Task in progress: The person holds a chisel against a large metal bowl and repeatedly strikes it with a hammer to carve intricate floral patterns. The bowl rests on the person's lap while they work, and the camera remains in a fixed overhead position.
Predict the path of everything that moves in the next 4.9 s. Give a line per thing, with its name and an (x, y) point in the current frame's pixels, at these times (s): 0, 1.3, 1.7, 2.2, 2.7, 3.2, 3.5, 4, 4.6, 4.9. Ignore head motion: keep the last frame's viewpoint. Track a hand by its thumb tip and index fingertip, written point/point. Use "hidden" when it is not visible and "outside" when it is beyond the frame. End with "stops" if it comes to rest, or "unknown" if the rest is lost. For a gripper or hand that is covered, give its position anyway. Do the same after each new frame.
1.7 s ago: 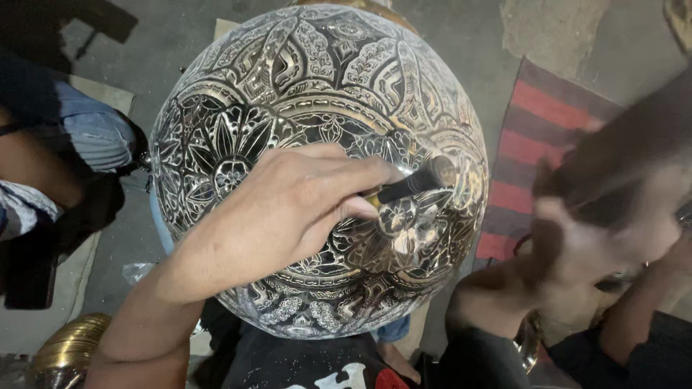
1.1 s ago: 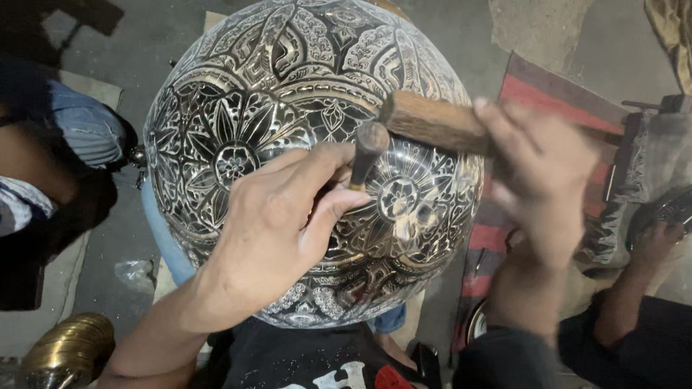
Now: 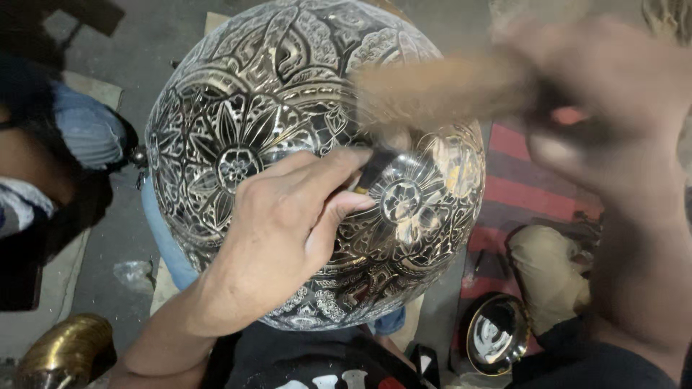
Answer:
black-handled chisel: (372, 173) (366, 176) (369, 175) (371, 178) (290, 138) (359, 161) (354, 157) (353, 160) (356, 167) (360, 166)
wooden stick mallet: (460, 89) (587, 57) (584, 58) (458, 99) (514, 222) (560, 192) (572, 111) (568, 75) (443, 104) (575, 78)
left hand: (365, 194)/(361, 154) (339, 205)/(353, 161) (335, 206)/(357, 161) (329, 203)/(357, 165) (311, 179)/(309, 143) (355, 197)/(350, 148) (351, 194)/(343, 144) (347, 195)/(341, 151) (348, 195)/(348, 150) (347, 194)/(353, 145)
right hand: (529, 91)/(536, 44) (513, 100)/(535, 85) (521, 94)/(529, 42) (509, 116)/(537, 69) (458, 216)/(495, 211) (506, 200)/(550, 189) (526, 128)/(560, 88) (520, 100)/(536, 66) (520, 106)/(541, 68) (520, 107)/(542, 66)

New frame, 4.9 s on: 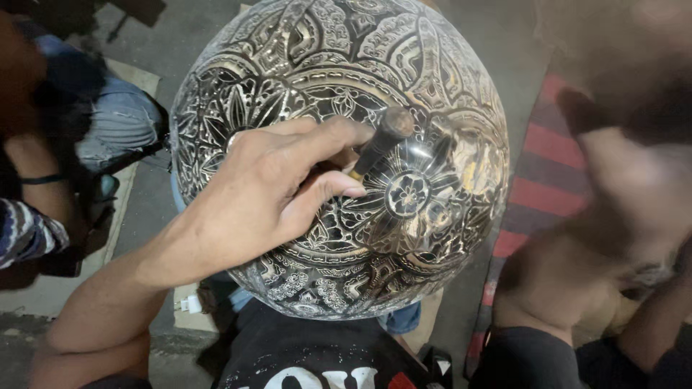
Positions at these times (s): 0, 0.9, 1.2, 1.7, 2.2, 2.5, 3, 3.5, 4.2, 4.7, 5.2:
black-handled chisel: (371, 155) (380, 165) (374, 154) (360, 155) (360, 156) (334, 131) (391, 156) (388, 158) (395, 163) (395, 165) (399, 169)
wooden stick mallet: (616, 65) (519, 127) (469, 126) (616, 94) (453, 99) (493, 127) (492, 187) (494, 134) (583, 164) (557, 127) (641, 191)
left hand: (356, 182)/(365, 133) (362, 188)/(378, 142) (362, 187)/(366, 136) (351, 187)/(350, 145) (347, 187)/(346, 144) (355, 159)/(346, 127) (373, 193)/(389, 138) (372, 187)/(386, 142) (376, 189)/(396, 145) (377, 191)/(396, 147) (375, 191)/(399, 150)
right hand: (551, 98)/(578, 52) (528, 144)/(548, 107) (523, 149)/(523, 107) (546, 130)/(562, 87) (546, 136)/(571, 104) (544, 160)/(574, 140) (505, 190)/(525, 187) (550, 173)/(584, 149) (563, 190)/(603, 146) (550, 182)/(603, 150) (550, 182)/(611, 152)

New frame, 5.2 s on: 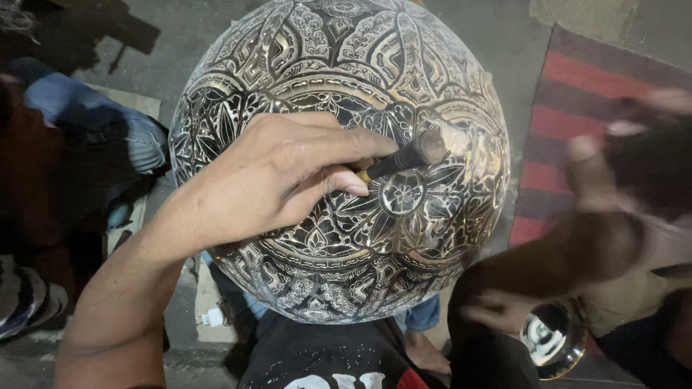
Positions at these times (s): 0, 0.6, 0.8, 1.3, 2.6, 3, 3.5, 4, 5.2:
black-handled chisel: (390, 165) (387, 165) (386, 167) (385, 164) (378, 160) (305, 96) (393, 143) (397, 148) (404, 158)
wooden stick mallet: (649, 162) (501, 137) (498, 132) (627, 142) (508, 131) (526, 230) (585, 168) (578, 94) (631, 146)
left hand: (368, 190)/(389, 146) (364, 191)/(384, 148) (364, 191)/(384, 149) (364, 190)/(384, 145) (358, 190)/(369, 150) (309, 146)/(315, 96) (374, 186)/(392, 130) (379, 189)/(397, 137) (375, 191)/(407, 140)
right hand: (552, 162)/(612, 125) (542, 159)/(600, 121) (541, 154)/(600, 113) (568, 139)/(630, 113) (542, 175)/(614, 123) (479, 224)/(516, 203) (524, 184)/(584, 159) (554, 123)/(663, 40) (518, 182)/(609, 102)

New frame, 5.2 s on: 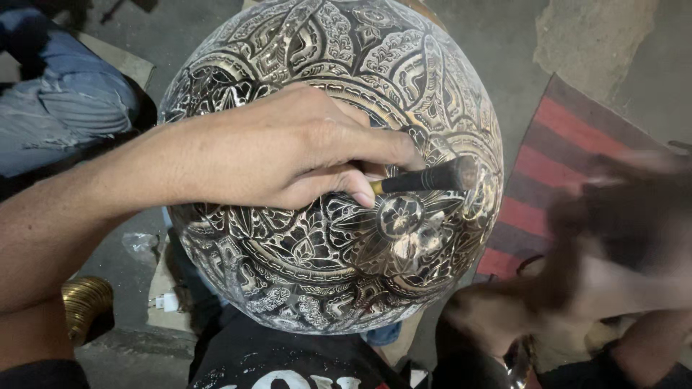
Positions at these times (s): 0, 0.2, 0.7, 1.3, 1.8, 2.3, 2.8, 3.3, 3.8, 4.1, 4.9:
black-handled chisel: (409, 182) (409, 185) (410, 193) (404, 159) (408, 168) (404, 171) stops
wooden stick mallet: (622, 211) (632, 219) (623, 234) (507, 184) (621, 177) (532, 159) (620, 175) (523, 161) (613, 186) (617, 188) (529, 192)
left hand: (373, 210)/(415, 165) (371, 208)/(413, 169) (370, 212)/(417, 175) (375, 197)/(420, 153) (375, 198)/(412, 151) (366, 187)/(411, 148) (369, 191)/(405, 152) (373, 198)/(409, 150) (366, 200)/(404, 157) (367, 202)/(400, 161) (363, 188)/(389, 152)
right hand: (510, 224)/(608, 165) (486, 219)/(570, 130) (505, 234)/(579, 193) (509, 200)/(558, 172) (558, 165)/(612, 138) (542, 163)/(598, 139) (543, 162)/(592, 147) (541, 169)/(596, 153) (537, 177)/(596, 160) (524, 184)/(582, 166) (527, 204)/(594, 186)

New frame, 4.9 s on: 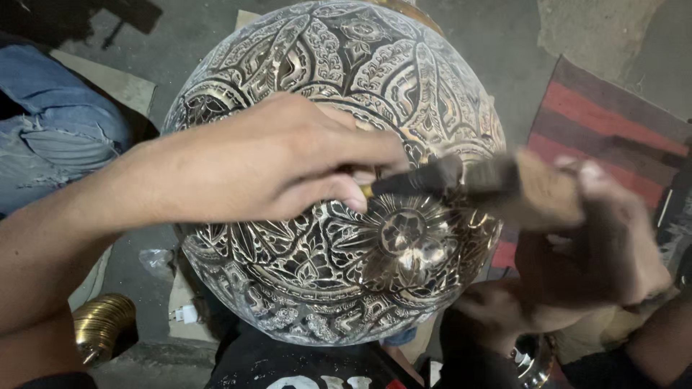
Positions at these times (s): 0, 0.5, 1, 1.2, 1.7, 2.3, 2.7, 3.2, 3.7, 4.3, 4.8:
black-handled chisel: (398, 184) (426, 177) (448, 208) (449, 210) (449, 216) (447, 217) (447, 218) (446, 220) (446, 223) (447, 225) (452, 230)
wooden stick mallet: (535, 192) (560, 215) (580, 234) (631, 240) (594, 201) (626, 215) (605, 201) (623, 212) (642, 219) (666, 241) (631, 259)
left hand: (361, 205)/(385, 165) (393, 210)/(434, 144) (405, 233)/(454, 193) (414, 236)/(461, 196) (417, 220)/(446, 206) (417, 219)/(456, 203) (413, 217)/(443, 209) (409, 209)/(454, 211) (405, 209)/(462, 214) (405, 204)/(460, 216) (405, 219)/(451, 226)
right hand: (535, 204)/(603, 183) (420, 248)/(450, 237) (540, 236)/(608, 229) (565, 224)/(649, 210) (574, 205)/(644, 190) (580, 199)/(646, 189) (584, 202)/(657, 194) (584, 195)/(669, 186) (579, 200)/(668, 194) (580, 210)/(679, 210) (539, 239)/(634, 254)

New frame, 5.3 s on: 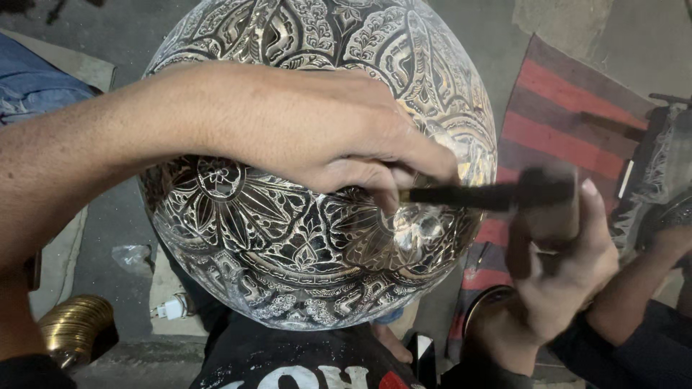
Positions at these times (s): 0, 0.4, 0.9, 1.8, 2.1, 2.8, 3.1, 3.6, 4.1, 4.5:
wooden stick mallet: (551, 202) (534, 179) (637, 206) (566, 195) (654, 211) (635, 184) (653, 222) (657, 206) (648, 214) (658, 208)
left hand: (398, 186)/(428, 195) (401, 198)/(419, 196) (396, 201)/(440, 193) (396, 199)/(446, 193) (398, 198)/(451, 195) (395, 199)/(454, 191) (393, 202)/(437, 191) (395, 204)/(435, 183) (395, 202)/(411, 186) (398, 202)/(414, 189)
right hand: (526, 212)/(598, 188) (534, 207)/(578, 152) (552, 188)/(613, 158) (566, 162)/(632, 138) (555, 169)/(614, 152) (558, 179)/(598, 154) (558, 186)/(585, 168) (553, 182)/(607, 162) (554, 175)/(588, 177) (548, 183)/(593, 172)

